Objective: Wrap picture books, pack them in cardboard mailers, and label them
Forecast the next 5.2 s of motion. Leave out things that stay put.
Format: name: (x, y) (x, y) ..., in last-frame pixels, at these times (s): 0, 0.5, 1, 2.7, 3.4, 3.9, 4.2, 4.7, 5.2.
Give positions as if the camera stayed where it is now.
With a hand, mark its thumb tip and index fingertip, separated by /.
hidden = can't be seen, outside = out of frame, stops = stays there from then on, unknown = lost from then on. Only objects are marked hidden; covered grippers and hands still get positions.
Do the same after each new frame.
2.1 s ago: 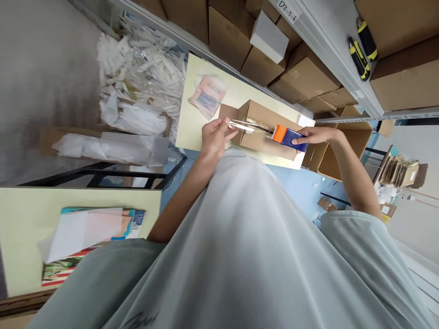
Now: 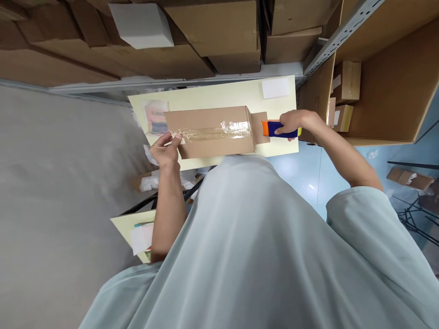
brown cardboard mailer box: (211, 133) (211, 133) (211, 133) (211, 132) (209, 122) (200, 120) (190, 106) (178, 113) (197, 116)
orange and blue tape dispenser: (279, 129) (238, 77) outside outside stops
left hand: (179, 137)/(173, 132) (178, 135)/(171, 132) (120, 18)/outside unknown

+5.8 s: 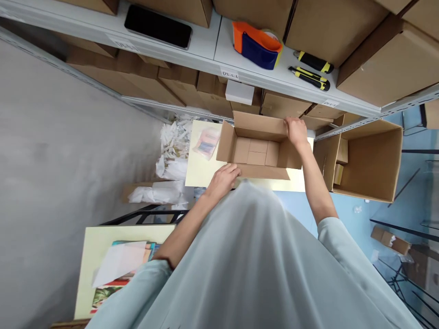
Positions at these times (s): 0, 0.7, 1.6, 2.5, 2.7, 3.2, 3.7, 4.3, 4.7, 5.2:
pink picture book in translucent wrap: (207, 143) (207, 143) (209, 142) (270, 140) (283, 138) (285, 138) (279, 148) (278, 156) (279, 154) (268, 156)
left hand: (232, 175)/(240, 178) (200, 153)/(201, 149) (210, 145)/(203, 140) (258, 147)/(248, 136) (266, 153)/(255, 147) (255, 142)/(253, 138) (266, 150)/(263, 145) (259, 149)/(258, 143) (268, 155)/(264, 151) (261, 150)/(264, 147)
right hand: (286, 121)/(282, 124) (276, 140)/(276, 134) (266, 165)/(268, 164) (281, 144)/(276, 144) (292, 146)/(287, 146) (294, 151)/(290, 152) (285, 156)/(283, 155) (276, 161)/(275, 155) (277, 157)/(276, 154) (274, 155)/(276, 138)

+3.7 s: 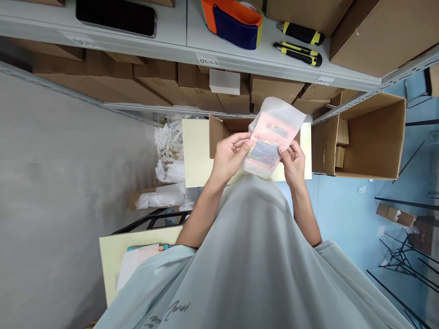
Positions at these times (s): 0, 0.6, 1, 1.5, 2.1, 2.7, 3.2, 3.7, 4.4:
brown cardboard mailer box: (247, 135) (247, 135) (247, 135) (247, 135) (247, 135) (247, 135) (255, 145) (258, 141) (257, 145)
pink picture book in translucent wrap: (272, 137) (272, 146) (273, 143) (262, 147) (262, 132) (259, 139) (256, 147) stops
left hand: (257, 141)/(255, 136) (249, 141)/(249, 135) (260, 147)/(256, 143) (253, 141)/(256, 138) (248, 131)/(259, 129) (247, 141)/(253, 133) (236, 161)/(231, 144) (248, 165)/(245, 150) unknown
right hand: (279, 145)/(277, 144) (270, 152)/(269, 146) (271, 148)/(271, 144) (268, 146)/(269, 127) (273, 130)/(268, 126) (271, 138)/(268, 131) (278, 157)/(275, 141) (267, 138)/(264, 117) (287, 161)/(284, 157)

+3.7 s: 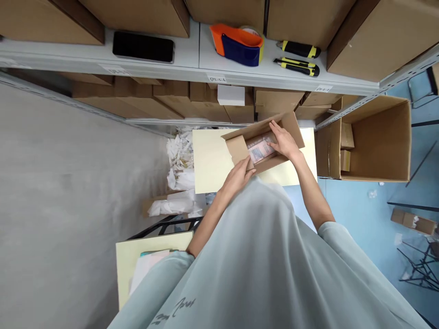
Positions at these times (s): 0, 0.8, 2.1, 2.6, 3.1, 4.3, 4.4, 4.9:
brown cardboard mailer box: (263, 146) (262, 150) (259, 150) (257, 147) (256, 148) (250, 151) stops
orange and blue tape dispenser: (237, 45) (237, 45) (237, 45) (237, 45) (237, 45) (232, 30) (232, 29) (230, 137)
right hand: (271, 143)/(268, 124) (291, 164)/(288, 161) (273, 152)/(280, 146) (275, 146)/(278, 145) (274, 144)/(279, 145) unknown

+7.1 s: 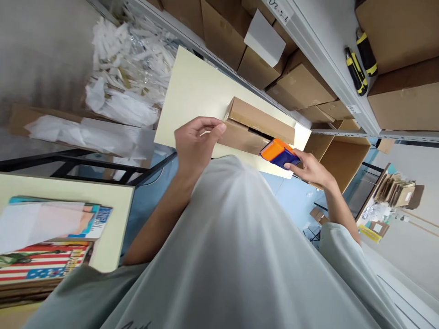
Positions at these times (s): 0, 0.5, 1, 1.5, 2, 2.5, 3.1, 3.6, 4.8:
orange and blue tape dispenser: (281, 154) (268, 138) (266, 137) (267, 139) (295, 151) (299, 153) (292, 154) (296, 152) (319, 5)
left hand: (226, 126)/(222, 127) (220, 118)/(219, 119) (223, 118)/(221, 119) (230, 120)/(227, 118) (226, 117)/(223, 118) (215, 114)/(214, 112) (216, 117)/(215, 112) (223, 117)/(218, 106) (294, 103)/(304, 71)
right hand: (282, 163)/(286, 162) (269, 146)/(272, 146) (268, 145)/(272, 145) (265, 148)/(273, 147) (301, 156)/(300, 154) (299, 157)/(301, 158) (291, 159)/(294, 162) (294, 157)/(295, 154) (327, 28)/(333, 7)

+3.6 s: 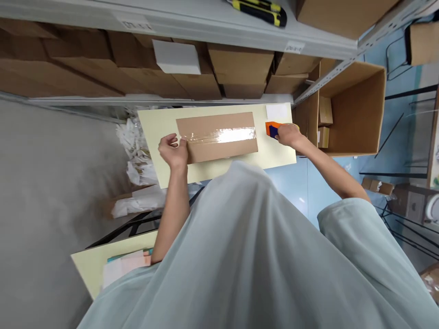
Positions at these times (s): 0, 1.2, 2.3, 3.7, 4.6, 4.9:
brown cardboard mailer box: (219, 137) (219, 137) (219, 138) (213, 130) (199, 140) (199, 140)
orange and blue tape dispenser: (276, 131) outside outside stops
left hand: (182, 140)/(173, 134) (197, 87)/(178, 45) (192, 138)/(183, 133) (176, 138)/(174, 130) (153, 162)/(157, 155) (129, 72)/(137, 58)
right hand: (274, 137)/(275, 133) outside (247, 125)/(256, 122) (250, 129)/(252, 123) (244, 153)/(243, 151) (209, 76)/(216, 62)

